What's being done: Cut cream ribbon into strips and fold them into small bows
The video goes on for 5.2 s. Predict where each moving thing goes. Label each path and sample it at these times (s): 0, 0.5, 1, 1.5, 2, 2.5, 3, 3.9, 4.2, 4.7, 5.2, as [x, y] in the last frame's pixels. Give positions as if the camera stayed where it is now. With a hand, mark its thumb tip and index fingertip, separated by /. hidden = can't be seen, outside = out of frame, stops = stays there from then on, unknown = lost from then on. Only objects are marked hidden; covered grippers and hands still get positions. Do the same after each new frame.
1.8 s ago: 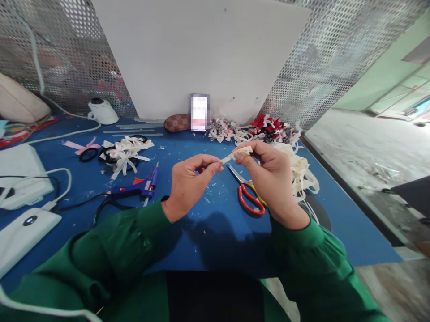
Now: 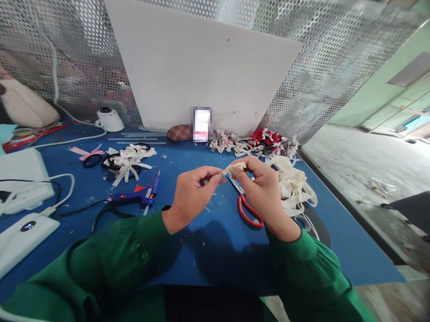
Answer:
cream ribbon strip: [233, 167] [226, 174] [229, 170] [228, 171] [226, 170] [225, 177] [227, 179] [229, 175] [228, 178] [236, 193] [229, 184]
left hand: [220, 175]/[226, 176] [219, 172]/[222, 174] [222, 174]/[226, 175] [225, 174]/[225, 178] [221, 171]/[220, 180] [231, 180]/[226, 182] [225, 177]/[221, 185] [229, 174]/[221, 183] [227, 176]/[215, 190] [237, 190]/[218, 203] [232, 179]/[216, 193]
right hand: [234, 168]/[231, 173] [225, 173]/[223, 180] [229, 169]/[222, 170] [227, 171]/[222, 176] [224, 176]/[218, 183] [230, 171]/[223, 178] [227, 174]/[228, 179] [228, 173]/[229, 176] [227, 173]/[227, 179] [235, 189]/[239, 210] [228, 178]/[235, 196]

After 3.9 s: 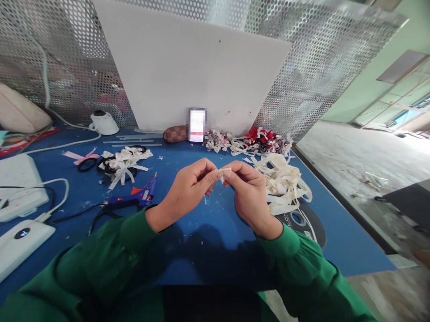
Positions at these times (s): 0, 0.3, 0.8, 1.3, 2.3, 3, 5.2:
cream ribbon strip: [223, 174] [222, 177] [230, 191] [223, 183] [212, 178] [204, 191] [198, 200]
left hand: [224, 172]/[216, 182] [221, 175]/[211, 189] [231, 188]/[213, 201] [226, 178]/[212, 192] [214, 206]/[207, 216] [206, 196]/[208, 205] [208, 209]/[213, 211]
right hand: [222, 172]/[224, 175] [221, 172]/[222, 178] [229, 187]/[234, 207] [222, 177]/[231, 194] [224, 179]/[223, 177] [207, 204]/[209, 203] unknown

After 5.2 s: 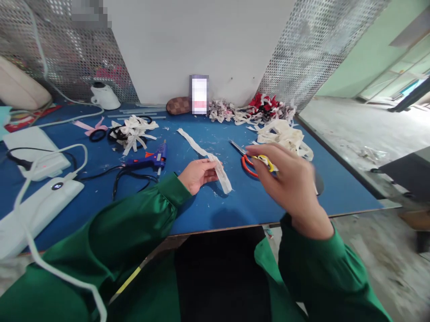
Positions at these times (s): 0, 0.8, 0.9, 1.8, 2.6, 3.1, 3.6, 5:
cream ribbon strip: [207, 156] [200, 149] [201, 149] [199, 140] [197, 142] [189, 131] [189, 132] [192, 137]
red and yellow handled scissors: [249, 159] [253, 144] [252, 143] [229, 148] [228, 151] [240, 165] [236, 171] [237, 172]
left hand: [217, 163]/[221, 164] [206, 150]/[210, 149] [206, 151]/[210, 149] [202, 138]/[197, 128] [221, 161]/[219, 159] [209, 146]/[204, 146] [209, 148]/[205, 148] [213, 148]/[208, 148]

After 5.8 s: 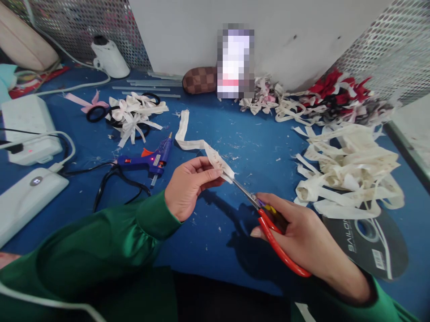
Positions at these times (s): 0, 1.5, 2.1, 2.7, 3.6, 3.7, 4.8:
cream ribbon strip: [202, 145] [204, 147] [205, 149] [206, 148] [200, 153] [200, 153] [203, 155]
left hand: [227, 170]/[222, 165] [228, 173]/[223, 165] [229, 174]/[223, 166] [235, 178]/[228, 169] [225, 167]/[221, 162] [227, 168]/[222, 161] [232, 174]/[226, 165]
right hand: [249, 226]/[252, 201] [247, 228]/[248, 208] [247, 228]/[249, 212] [246, 228]/[248, 212] [250, 227]/[253, 209] stops

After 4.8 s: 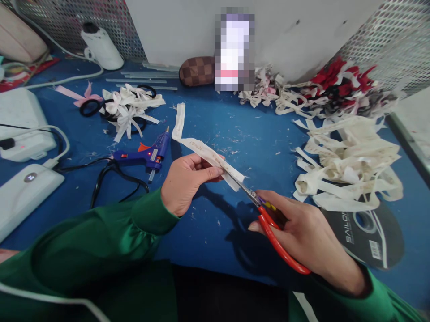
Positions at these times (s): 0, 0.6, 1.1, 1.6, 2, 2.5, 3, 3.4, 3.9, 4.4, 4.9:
left hand: [230, 168]/[224, 159] [232, 174]/[228, 159] [233, 174]/[228, 159] [227, 165]/[225, 156] [233, 172]/[229, 161] [232, 172]/[228, 160] [236, 178]/[232, 165] [236, 179]/[233, 165] [230, 169]/[231, 162] [227, 164]/[226, 159] [234, 175]/[231, 164]

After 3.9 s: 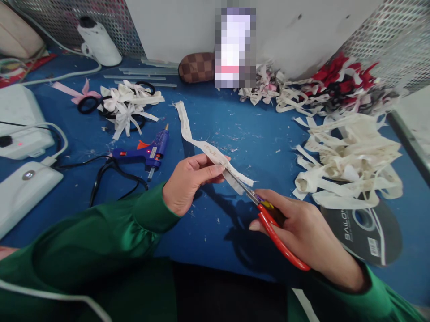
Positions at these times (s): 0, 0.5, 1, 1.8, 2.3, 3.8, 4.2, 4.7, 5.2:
left hand: [230, 167]/[231, 159] [227, 162]/[226, 156] [234, 172]/[231, 161] [233, 172]/[230, 160] [236, 177]/[234, 165] [230, 168]/[227, 162] [232, 170]/[229, 160] [228, 169]/[228, 158] [231, 172]/[230, 162]

